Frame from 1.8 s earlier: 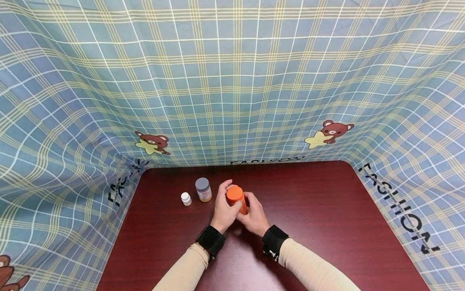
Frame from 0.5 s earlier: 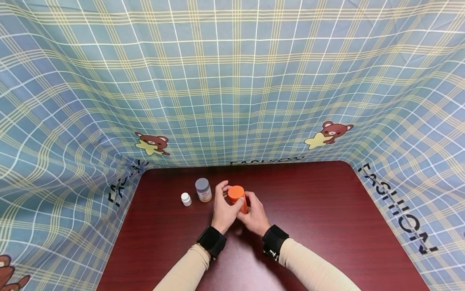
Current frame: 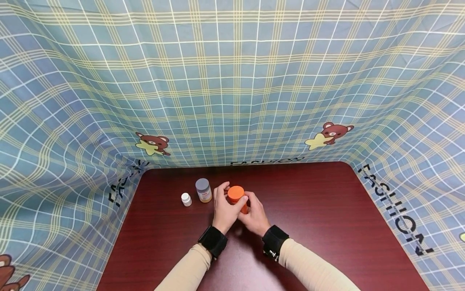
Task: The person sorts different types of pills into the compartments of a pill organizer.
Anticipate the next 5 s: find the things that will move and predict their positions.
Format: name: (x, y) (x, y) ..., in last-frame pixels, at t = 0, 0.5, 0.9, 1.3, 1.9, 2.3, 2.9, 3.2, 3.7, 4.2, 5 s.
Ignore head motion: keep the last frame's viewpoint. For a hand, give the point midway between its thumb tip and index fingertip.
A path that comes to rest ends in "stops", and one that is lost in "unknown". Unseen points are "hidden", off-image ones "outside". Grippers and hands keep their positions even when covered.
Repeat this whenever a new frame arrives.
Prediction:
orange pill bottle with screw cap: (238, 199) (238, 198) (237, 198) (236, 199) (237, 200) (237, 199) (235, 200) (234, 200) (227, 199) (205, 202) (185, 210)
left hand: (238, 191) (236, 190) (235, 189) (237, 190) (237, 193) (237, 195) (237, 200) (237, 200) (229, 198) (208, 202) (186, 209)
right hand: (238, 204) (238, 203) (238, 204) (238, 204) (237, 205) (238, 203) (236, 204) (236, 204) (238, 203) (245, 203) (250, 206)

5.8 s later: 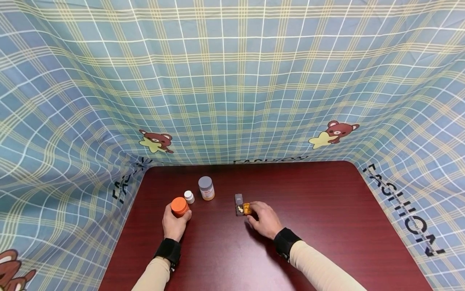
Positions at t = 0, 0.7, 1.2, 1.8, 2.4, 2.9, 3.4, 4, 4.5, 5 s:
left hand: (182, 209) (179, 208) (176, 207) (184, 190) unknown

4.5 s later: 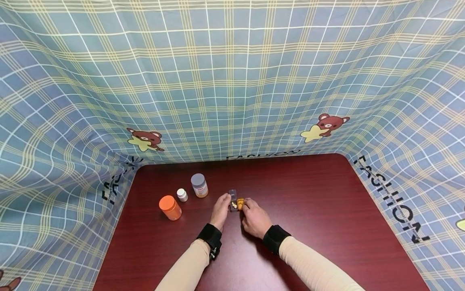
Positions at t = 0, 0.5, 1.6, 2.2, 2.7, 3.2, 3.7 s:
left hand: (229, 195) (234, 198) (239, 213) stops

